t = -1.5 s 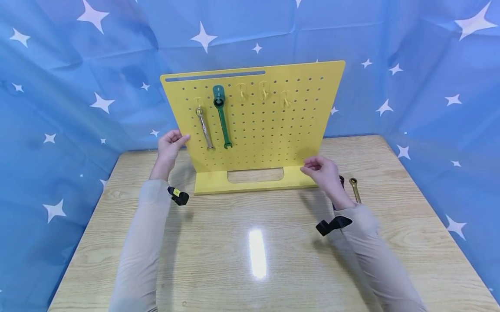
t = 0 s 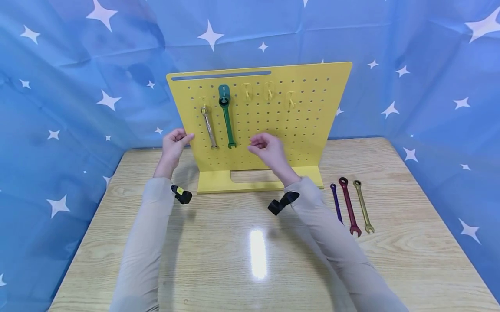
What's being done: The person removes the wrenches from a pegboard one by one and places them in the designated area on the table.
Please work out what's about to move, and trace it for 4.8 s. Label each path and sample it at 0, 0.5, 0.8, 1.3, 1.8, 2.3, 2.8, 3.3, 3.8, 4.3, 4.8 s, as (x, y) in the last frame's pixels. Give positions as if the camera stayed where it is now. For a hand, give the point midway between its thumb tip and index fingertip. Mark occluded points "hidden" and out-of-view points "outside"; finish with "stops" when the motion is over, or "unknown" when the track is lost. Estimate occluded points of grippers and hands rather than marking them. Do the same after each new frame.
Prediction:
teal ratcheting wrench: (228, 123) (228, 123) (227, 124) (227, 126) (228, 130) (227, 134) (226, 132) (229, 129) (240, 138) (258, 147) (278, 160)
right hand: (255, 144) (239, 133) (235, 131) (233, 134) (233, 139) (232, 142) (231, 138) (234, 138) (246, 146) (264, 156) (283, 165)

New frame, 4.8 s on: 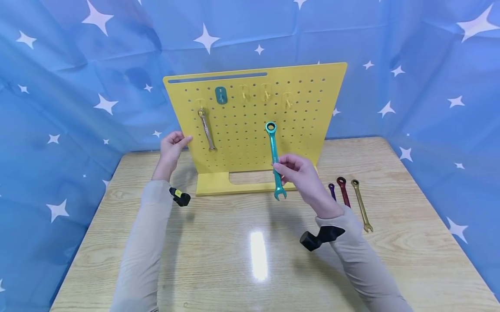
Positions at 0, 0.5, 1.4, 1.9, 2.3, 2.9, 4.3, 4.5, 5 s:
teal ratcheting wrench: (275, 160) (292, 168) (329, 180) (359, 188) (371, 193) (373, 198) stops
right hand: (281, 165) (297, 173) (334, 187) (364, 194) (377, 196) (378, 201) (382, 207) (381, 202) (360, 185)

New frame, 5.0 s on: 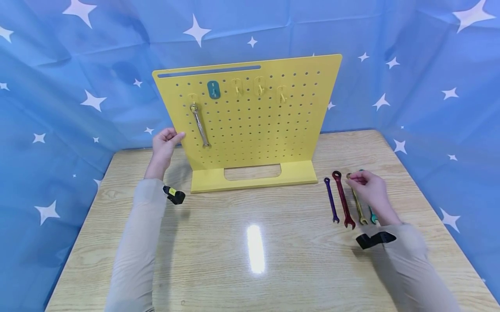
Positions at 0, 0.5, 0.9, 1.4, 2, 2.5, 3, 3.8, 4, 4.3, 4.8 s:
silver wrench: (200, 127) (200, 127) (200, 127) (200, 127) (200, 127) (200, 127) (200, 127) (199, 127) (198, 127) (198, 132) (200, 139)
right hand: (356, 179) (330, 166) (313, 161) (290, 157) (258, 154) (236, 147) (218, 135) (205, 126) (203, 127) (203, 134) (205, 144)

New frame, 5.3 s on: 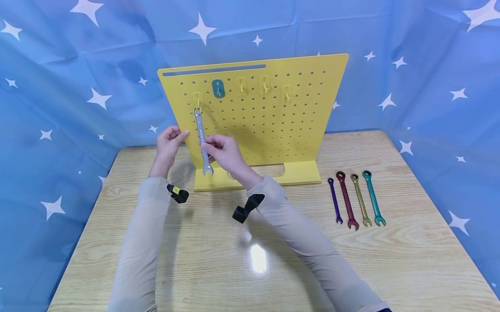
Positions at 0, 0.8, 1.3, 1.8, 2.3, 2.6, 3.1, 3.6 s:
silver wrench: (202, 141) (206, 139) (223, 142) (241, 149) (264, 154) (276, 156) (299, 158) (323, 161)
right hand: (206, 144) (209, 143) (227, 146) (245, 152) (268, 157) (280, 158) (303, 161) (327, 165)

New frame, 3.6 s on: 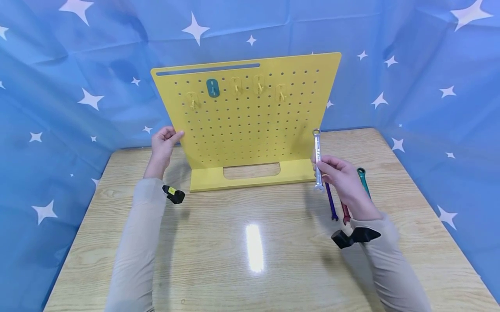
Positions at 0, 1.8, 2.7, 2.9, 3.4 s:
silver wrench: (318, 159) (382, 190) (381, 195) stops
right hand: (322, 163) (386, 191) (389, 194) stops

